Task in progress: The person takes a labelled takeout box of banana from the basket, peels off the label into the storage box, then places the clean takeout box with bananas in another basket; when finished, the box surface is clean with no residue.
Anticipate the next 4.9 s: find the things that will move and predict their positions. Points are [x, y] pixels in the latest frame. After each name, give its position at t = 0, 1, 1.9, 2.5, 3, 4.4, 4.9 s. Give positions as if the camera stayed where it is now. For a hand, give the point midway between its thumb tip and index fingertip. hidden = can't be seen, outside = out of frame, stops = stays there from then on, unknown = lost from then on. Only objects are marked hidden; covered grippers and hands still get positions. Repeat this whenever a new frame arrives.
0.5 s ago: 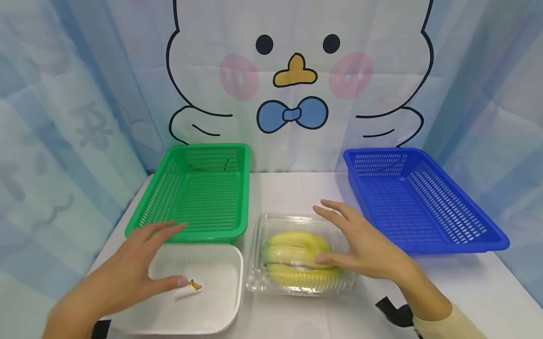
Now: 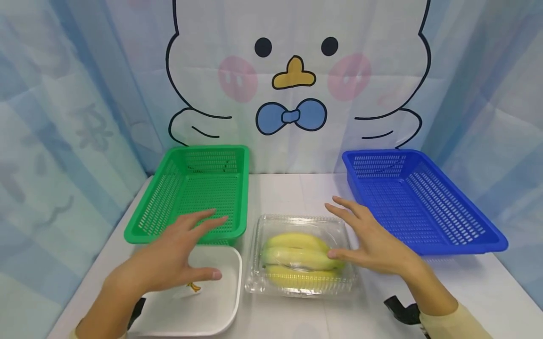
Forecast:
clear plastic takeout box of bananas: [300, 256] [300, 256] [300, 256] [300, 252] [303, 245] [263, 173] [226, 161]
left hand: [228, 243] [266, 248] [268, 253] [270, 251] [273, 242] [219, 169] [178, 154]
right hand: [327, 229] [334, 242] [338, 253] [338, 246] [343, 241] [307, 173] [269, 159]

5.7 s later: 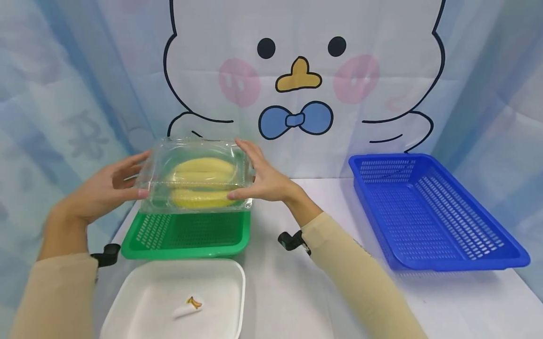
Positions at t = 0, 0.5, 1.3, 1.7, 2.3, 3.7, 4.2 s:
clear plastic takeout box of bananas: [198, 177] [197, 184] [198, 192] [199, 192] [201, 192] [205, 193] [206, 193]
left hand: [155, 173] [157, 181] [167, 185] [169, 189] [175, 194] [179, 202] [182, 195]
right hand: [235, 166] [227, 175] [231, 185] [232, 186] unknown

